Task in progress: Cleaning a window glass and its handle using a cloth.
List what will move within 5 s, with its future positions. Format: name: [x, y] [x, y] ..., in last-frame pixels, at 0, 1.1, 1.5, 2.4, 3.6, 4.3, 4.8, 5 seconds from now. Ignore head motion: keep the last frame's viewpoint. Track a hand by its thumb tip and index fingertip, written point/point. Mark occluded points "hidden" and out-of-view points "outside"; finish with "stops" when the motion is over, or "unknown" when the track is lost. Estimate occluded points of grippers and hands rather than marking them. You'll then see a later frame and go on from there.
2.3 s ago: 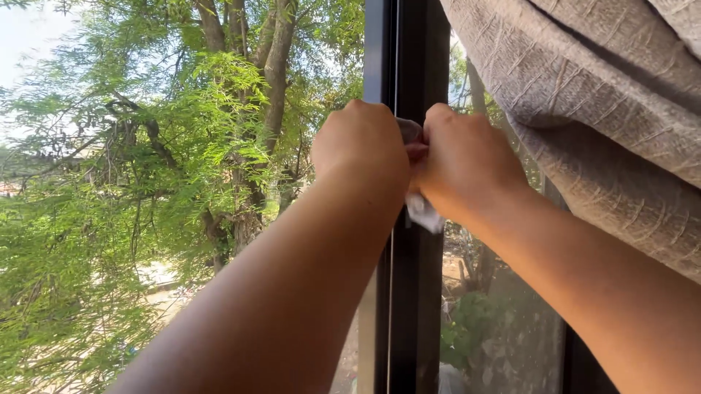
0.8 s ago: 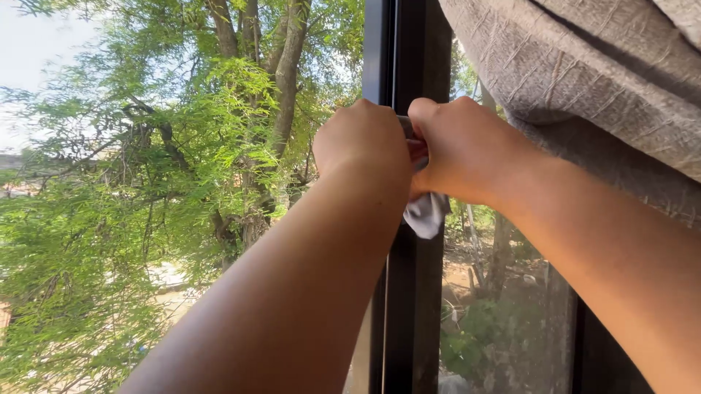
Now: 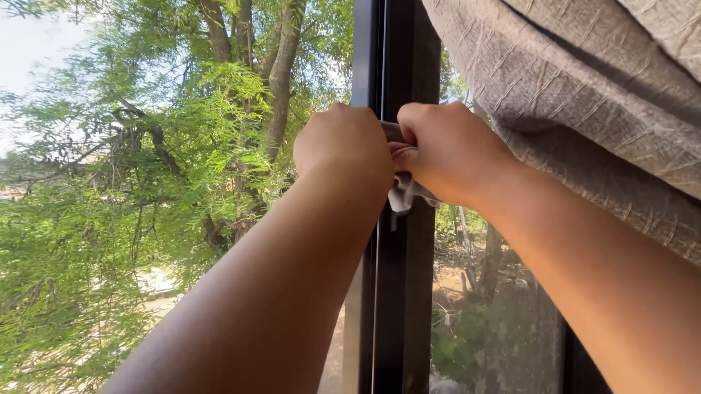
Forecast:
grey and pink cloth: [403, 170] [398, 177] [388, 140] [349, 233] [355, 168] [360, 126] [361, 118] [354, 205]
left hand: [394, 165]/[362, 145] [368, 174]/[354, 146] [373, 190]/[332, 166] [334, 205]/[333, 143] [330, 205]/[328, 142] [328, 211]/[334, 150] [339, 188]/[335, 148] [336, 189]/[333, 151]
right hand: [380, 160]/[421, 153] [387, 190]/[403, 156] [405, 124]/[413, 126] [377, 220]/[364, 216] [377, 201]/[389, 202] [390, 143]/[371, 139] [389, 141]/[366, 142] [391, 215]/[379, 220]

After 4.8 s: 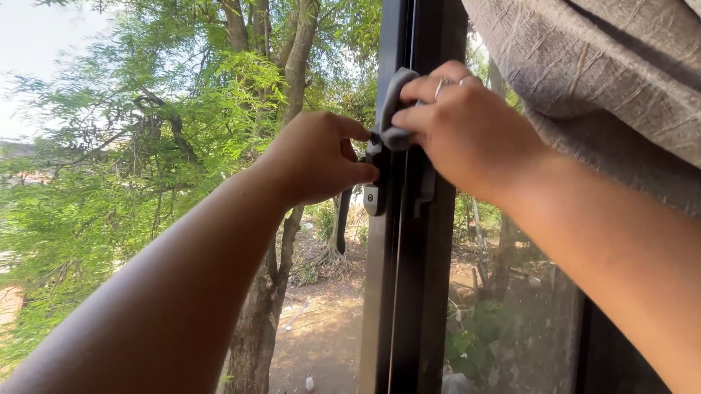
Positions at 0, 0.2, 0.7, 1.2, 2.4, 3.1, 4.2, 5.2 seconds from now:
grey and pink cloth: [398, 109] [385, 197] [388, 172] [413, 177] [436, 179] [436, 173] [432, 159] [429, 158]
left hand: [370, 179]/[367, 140] [367, 180]/[365, 143] [371, 179]/[361, 147] [400, 183]/[382, 149] [418, 172]/[416, 168] [407, 172]/[411, 151] [399, 159]/[398, 151] [401, 164]/[396, 149]
right hand: [425, 133]/[400, 134] [423, 207]/[410, 212] [413, 192]/[393, 196] [413, 231]/[425, 197] [448, 177]/[457, 164] [445, 181]/[451, 154] [455, 154]/[462, 141] [460, 154]/[464, 141]

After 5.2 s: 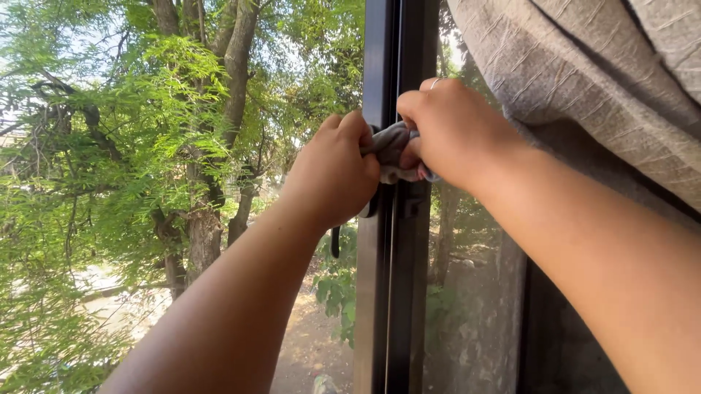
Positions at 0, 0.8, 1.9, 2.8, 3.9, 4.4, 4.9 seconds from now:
grey and pink cloth: [392, 152] [398, 149] [405, 155] [402, 155] [403, 155] [405, 142] [404, 142]
left hand: [366, 158]/[361, 143] [372, 161]/[363, 146] [380, 163]/[366, 146] stops
right hand: [420, 148]/[424, 136] [421, 148]/[423, 139] [419, 170]/[423, 130] [415, 180]/[412, 127] [415, 183]/[418, 127] [417, 146]/[419, 126] [426, 137]/[422, 127]

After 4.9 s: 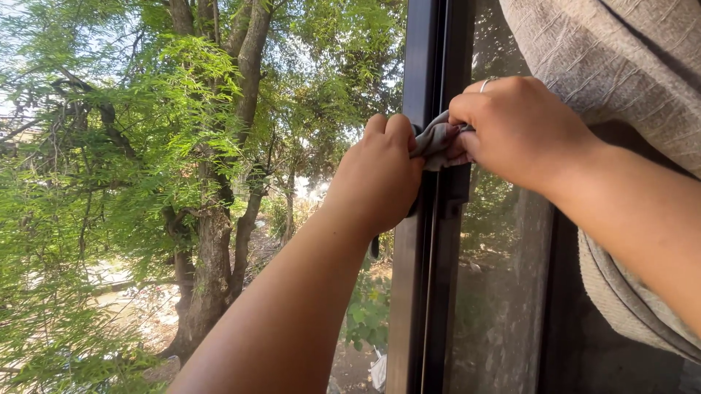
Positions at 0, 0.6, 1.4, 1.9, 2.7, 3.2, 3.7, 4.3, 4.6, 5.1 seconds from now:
grey and pink cloth: [440, 142] [444, 144] [443, 156] [438, 152] [433, 152] [436, 161] [437, 158] [433, 149] [436, 160] [433, 154]
left hand: [417, 161]/[403, 142] [420, 165]/[406, 143] [429, 161]/[410, 150] [404, 138]/[400, 128] [421, 163]/[405, 152] [416, 183]/[404, 157] [411, 178]/[402, 156] [407, 178]/[402, 158] [409, 176]/[401, 157] [421, 181]/[395, 158]
right hand: [463, 138]/[459, 128] [467, 142]/[466, 126] [465, 169]/[471, 134] [436, 195]/[469, 132] [444, 174]/[462, 123] [454, 193]/[461, 128] [443, 194]/[463, 125] [466, 149]/[479, 137] [444, 198]/[470, 137] [455, 189]/[439, 138]

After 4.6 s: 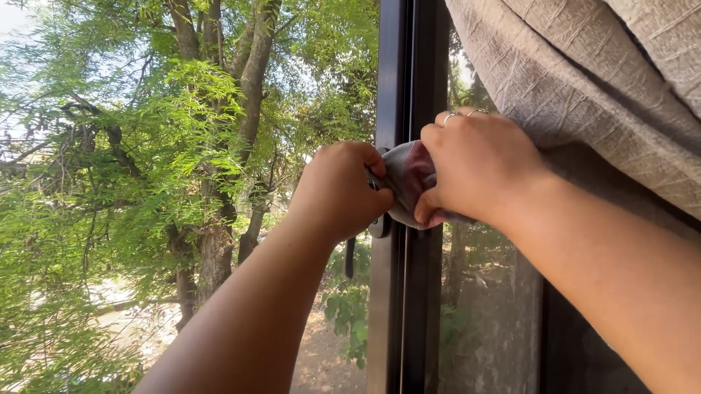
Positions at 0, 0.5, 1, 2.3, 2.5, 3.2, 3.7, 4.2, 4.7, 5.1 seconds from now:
grey and pink cloth: [411, 183] [406, 176] [405, 171] [402, 174] [403, 179] [399, 170] [401, 187] [392, 189] [390, 199] [391, 195]
left hand: [383, 198]/[377, 180] [397, 203]/[372, 181] [394, 204]/[376, 179] [386, 199]/[373, 177] [388, 200]/[374, 173] [380, 183]/[371, 172] [376, 176]/[370, 167] [373, 175]/[363, 177] stops
right hand: [420, 219]/[443, 160] [428, 210]/[410, 162] [429, 173]/[410, 147] [428, 187]/[413, 148] [428, 209]/[415, 148] [415, 158]/[409, 147] [401, 172]/[395, 156] [394, 212]/[391, 152] [397, 230]/[390, 152] [397, 218]/[385, 148]

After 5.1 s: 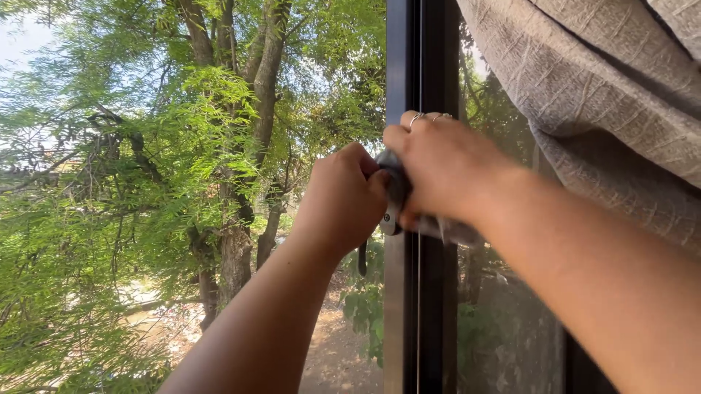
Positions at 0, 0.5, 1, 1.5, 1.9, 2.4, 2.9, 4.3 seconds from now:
grey and pink cloth: [405, 197] [413, 170] [416, 181] [416, 184] [414, 175] [410, 170] [406, 163] [432, 165]
left hand: [384, 177]/[374, 178] [391, 185]/[373, 181] [391, 183]/[372, 177] [392, 185]/[372, 179] [392, 185]/[372, 179] [390, 185]/[371, 177] [390, 183]/[371, 177] [401, 185]/[380, 181]
right hand: [412, 220]/[397, 149] [422, 163]/[411, 148] [438, 222]/[413, 130] [442, 218]/[427, 141] [440, 215]/[424, 135] [435, 201]/[424, 136] [435, 159]/[425, 136] [431, 154]/[442, 134]

